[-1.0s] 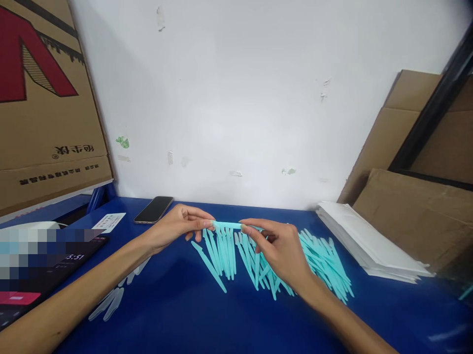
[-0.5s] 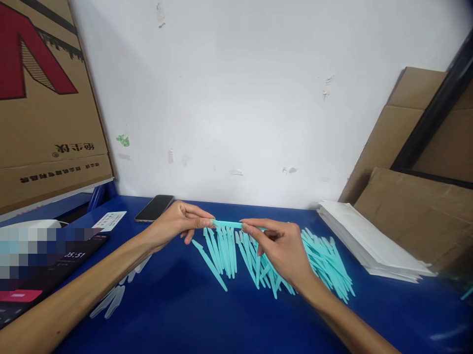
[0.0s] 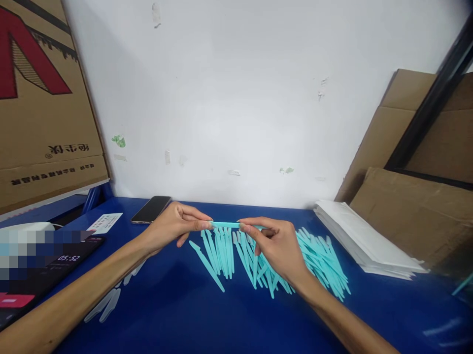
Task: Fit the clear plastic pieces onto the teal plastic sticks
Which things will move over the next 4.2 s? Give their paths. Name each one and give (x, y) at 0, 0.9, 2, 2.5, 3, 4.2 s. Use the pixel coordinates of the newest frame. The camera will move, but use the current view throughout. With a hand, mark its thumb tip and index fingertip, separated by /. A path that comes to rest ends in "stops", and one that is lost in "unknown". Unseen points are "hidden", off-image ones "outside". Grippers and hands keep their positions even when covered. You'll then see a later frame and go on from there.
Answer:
large pile of capped teal sticks: (305, 257) (305, 257) (294, 255) (300, 254) (295, 264) (296, 257)
left hand: (214, 225)/(214, 225) (218, 244)/(217, 252) (215, 245)/(212, 253) (215, 246)/(210, 255) stops
right hand: (243, 225)/(238, 226) (251, 253)/(258, 258) (251, 256)/(257, 273) (258, 245)/(263, 257) (264, 224)/(274, 239) (284, 233)/(299, 240)

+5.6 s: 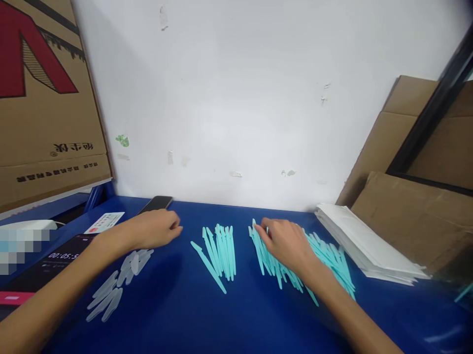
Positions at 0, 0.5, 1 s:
left hand: (181, 231)/(167, 241) (162, 242)/(152, 246) (151, 278)/(165, 249)
right hand: (258, 226)/(267, 238) (235, 248)/(251, 263) (228, 251)/(246, 271)

